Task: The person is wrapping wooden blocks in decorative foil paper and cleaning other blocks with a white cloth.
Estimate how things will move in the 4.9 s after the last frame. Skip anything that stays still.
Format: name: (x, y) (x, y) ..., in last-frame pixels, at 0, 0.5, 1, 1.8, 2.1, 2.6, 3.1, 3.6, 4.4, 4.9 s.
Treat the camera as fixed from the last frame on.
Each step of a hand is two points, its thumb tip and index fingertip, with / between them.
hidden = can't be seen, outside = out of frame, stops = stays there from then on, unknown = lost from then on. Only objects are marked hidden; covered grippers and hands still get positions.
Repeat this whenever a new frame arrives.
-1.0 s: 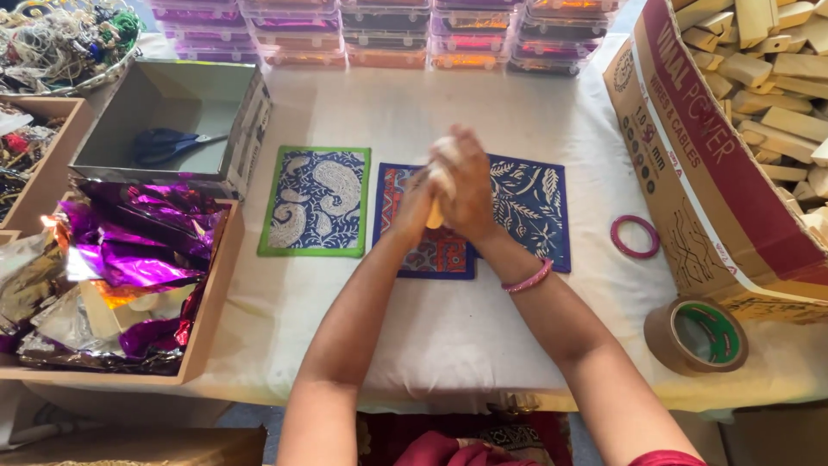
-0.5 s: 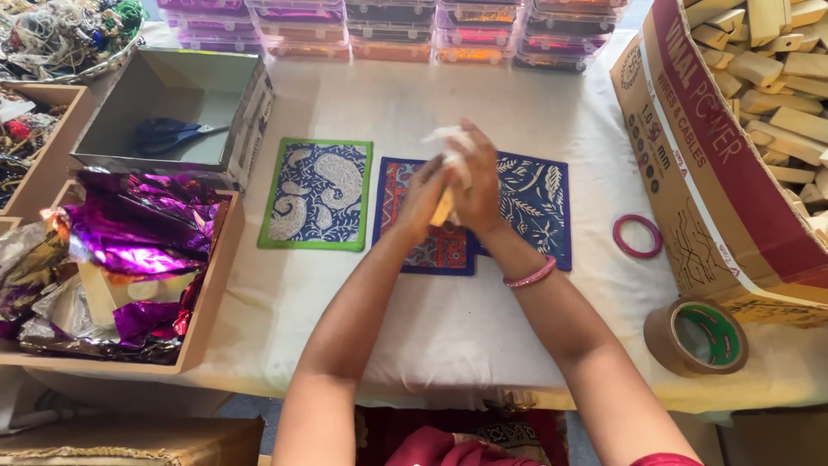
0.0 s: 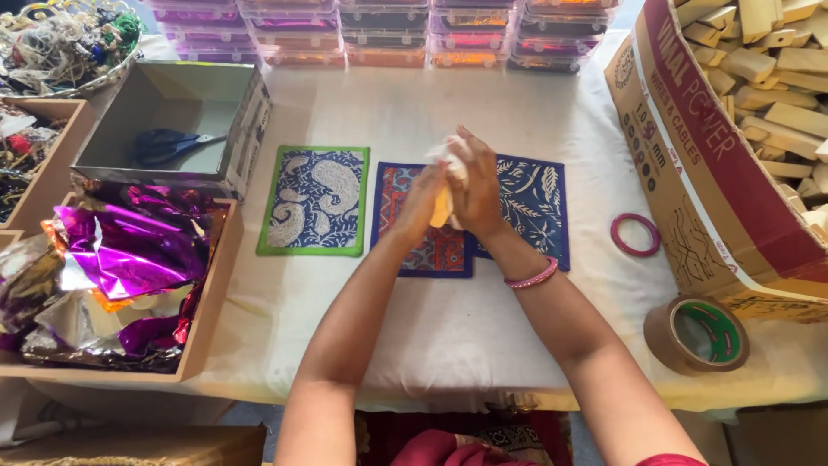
white cloth: (452, 160) (467, 176) (480, 181) (452, 157) (438, 173) (445, 158) (463, 155) (494, 149) (426, 188) (441, 194)
pale wooden block: (441, 199) (447, 172) (397, 187) stops
pale wooden block: hidden hidden (455, 174) (445, 203) (446, 203) (448, 202) (450, 201) (469, 185) (415, 155) (437, 155)
left hand: (433, 159)/(453, 165) (445, 164)/(441, 148) (465, 188)/(455, 162) (437, 166)/(453, 161) (431, 164)/(443, 148) (452, 169)/(460, 160) (449, 176)/(456, 161) (469, 177)/(474, 164) (405, 167)/(404, 140) (430, 163)/(419, 134)
right hand: (443, 172)/(443, 142) (465, 154)/(466, 132) (485, 161)/(479, 146) (441, 173)/(441, 151) (453, 175)/(460, 145) (448, 173)/(454, 147) (446, 176)/(448, 151) (493, 146)/(489, 130) (426, 196)/(420, 175) (448, 168)/(436, 166)

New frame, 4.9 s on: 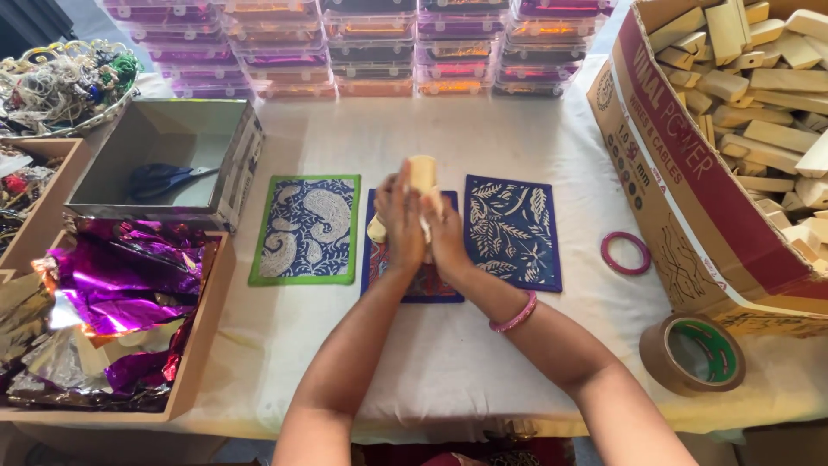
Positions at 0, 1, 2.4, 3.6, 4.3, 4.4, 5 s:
white cloth: (428, 220) (409, 226) (466, 195) (435, 192) (440, 221) (443, 208) (419, 213)
pale wooden block: (378, 228) hidden hidden hidden (399, 212) (401, 209) (397, 184)
pale wooden block: (423, 184) (390, 185) (440, 207) (421, 223) (418, 200) (422, 194) (416, 176)
left hand: (416, 191)/(405, 164) (390, 192)/(381, 165) (433, 195)/(437, 183) (414, 190)/(414, 173) (384, 188)/(413, 174) (391, 187)/(418, 177) (393, 188)/(420, 180)
right hand: (434, 195)/(423, 193) (410, 231)/(407, 198) (469, 189)/(470, 167) (449, 206)/(437, 187) (431, 212)/(436, 198) (436, 219)/(434, 196) (423, 230)/(420, 201)

